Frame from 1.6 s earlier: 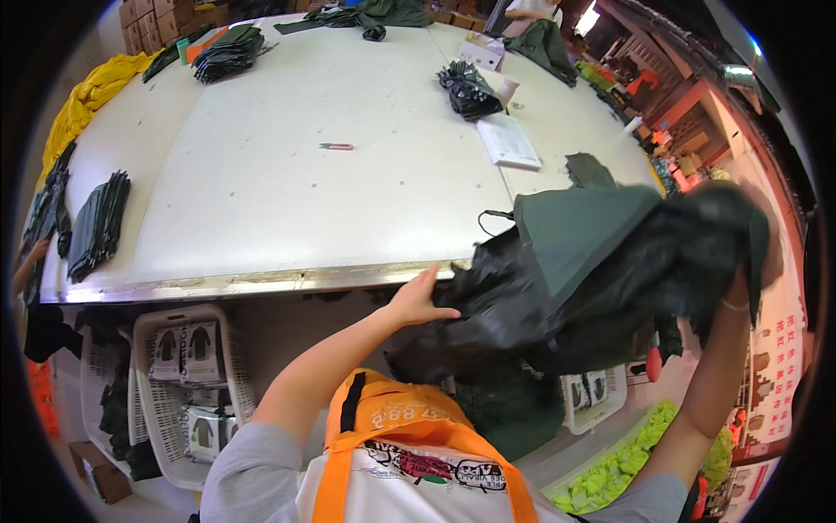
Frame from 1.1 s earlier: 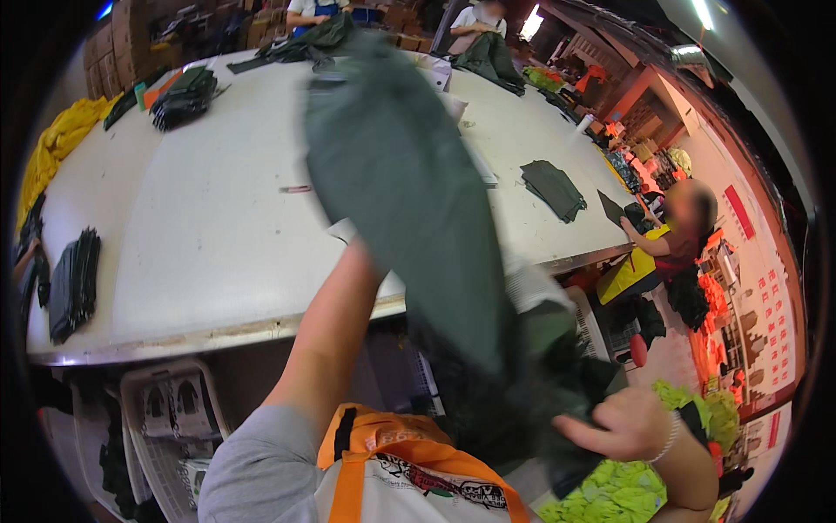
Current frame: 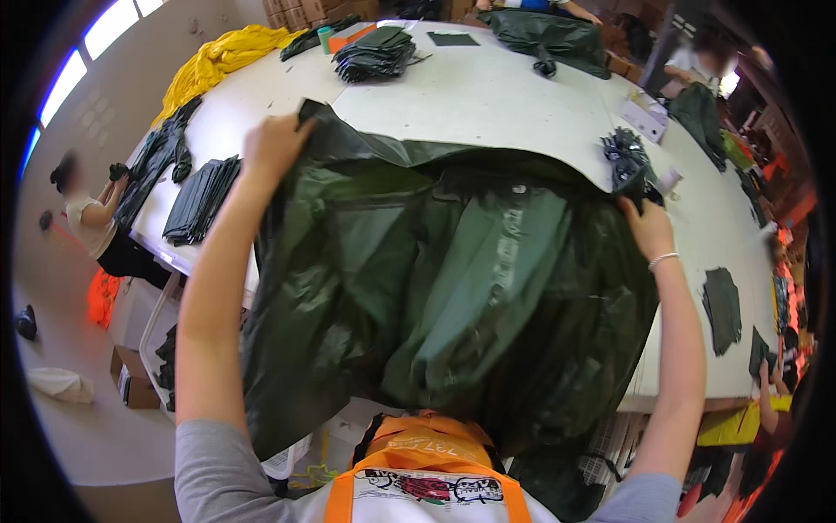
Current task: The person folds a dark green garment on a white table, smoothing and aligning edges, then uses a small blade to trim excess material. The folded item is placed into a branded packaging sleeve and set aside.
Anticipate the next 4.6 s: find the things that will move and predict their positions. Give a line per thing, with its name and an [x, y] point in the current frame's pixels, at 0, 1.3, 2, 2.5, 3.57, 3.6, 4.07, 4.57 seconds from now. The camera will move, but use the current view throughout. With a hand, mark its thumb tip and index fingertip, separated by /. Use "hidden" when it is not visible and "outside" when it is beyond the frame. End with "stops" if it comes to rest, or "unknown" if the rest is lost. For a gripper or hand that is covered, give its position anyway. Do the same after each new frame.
dark green rain jacket: [451, 288] [440, 297] [423, 284] [416, 282] [416, 277] [416, 277] [429, 282] [427, 287]
small pink thread snips: hidden [602, 241] [611, 258] stops
left hand: [307, 124]/[283, 135] [375, 216]/[379, 207] [398, 315]/[393, 340] [420, 300]/[442, 297] [418, 289]/[426, 281] [409, 287]/[409, 272] [374, 242]/[372, 229] [447, 340]/[453, 332]
right hand: [620, 198]/[634, 213] [587, 253]/[588, 245] [482, 282]/[482, 285] [485, 256]/[481, 264] [465, 258]/[461, 263] [483, 260]/[476, 262] [531, 278]/[536, 280] [538, 256]/[546, 261]

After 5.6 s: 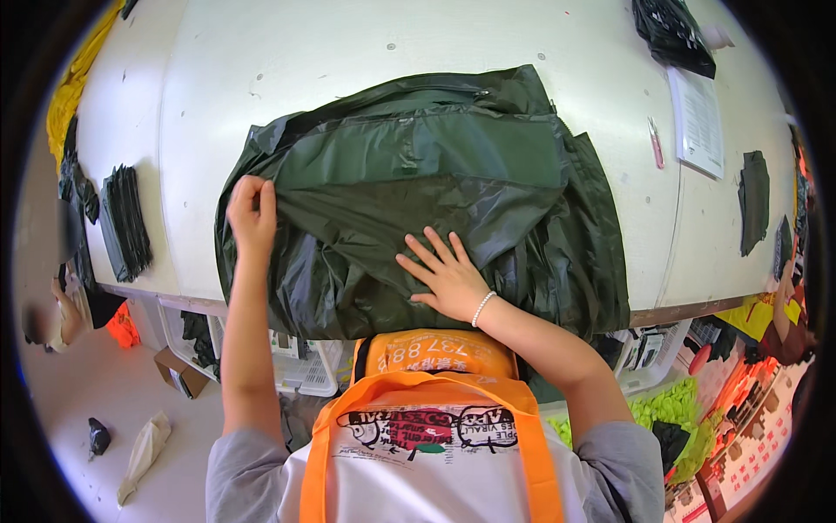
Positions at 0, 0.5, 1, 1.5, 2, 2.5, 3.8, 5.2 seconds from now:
dark green rain jacket: [421, 212] [421, 213] [408, 231] [406, 228] [409, 229] [408, 230] [400, 231] [411, 205]
small pink thread snips: [656, 144] [657, 140] [484, 106] [423, 106] [419, 105] [415, 105] [630, 121] [642, 155]
left hand: [271, 182]/[268, 191] [383, 144]/[378, 126] [403, 122]/[400, 114] [402, 114]/[400, 110] [398, 114]/[396, 109] [401, 116]/[398, 111] [246, 294]/[237, 298] [264, 173]/[275, 191]
right hand: [416, 300]/[401, 257] [652, 146]/[663, 144] [489, 118]/[497, 103] [430, 118]/[437, 105] [427, 117]/[433, 104] [425, 118]/[430, 109] [633, 129]/[640, 127] [502, 172]/[525, 142]

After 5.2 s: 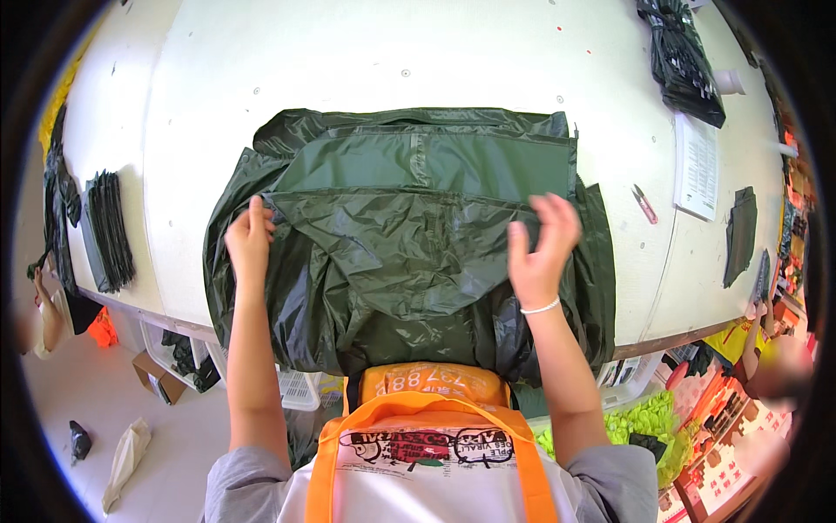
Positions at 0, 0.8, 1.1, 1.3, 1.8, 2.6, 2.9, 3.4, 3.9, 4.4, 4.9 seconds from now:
dark green rain jacket: [411, 242] [412, 242] [413, 242] [403, 245] [388, 253] [403, 253] [400, 251] [404, 248] stops
left hand: [259, 199]/[270, 217] [265, 184]/[271, 186] [395, 187]/[382, 165] [446, 217]/[432, 188] [399, 223]/[407, 192] [412, 207]/[414, 197] [414, 264]/[420, 247] [413, 243]/[422, 222] [414, 220]/[422, 196] [402, 183]/[409, 167] [386, 125]/[378, 109]
right hand: [513, 224]/[540, 196] [523, 199]/[525, 190] [411, 238]/[410, 222] [415, 257]/[418, 247] [469, 144]/[462, 150] [435, 215]/[461, 219] [437, 236]/[446, 212] [430, 211]/[438, 205] [435, 190]/[434, 188] [436, 166]/[436, 163] [429, 165]/[427, 157]

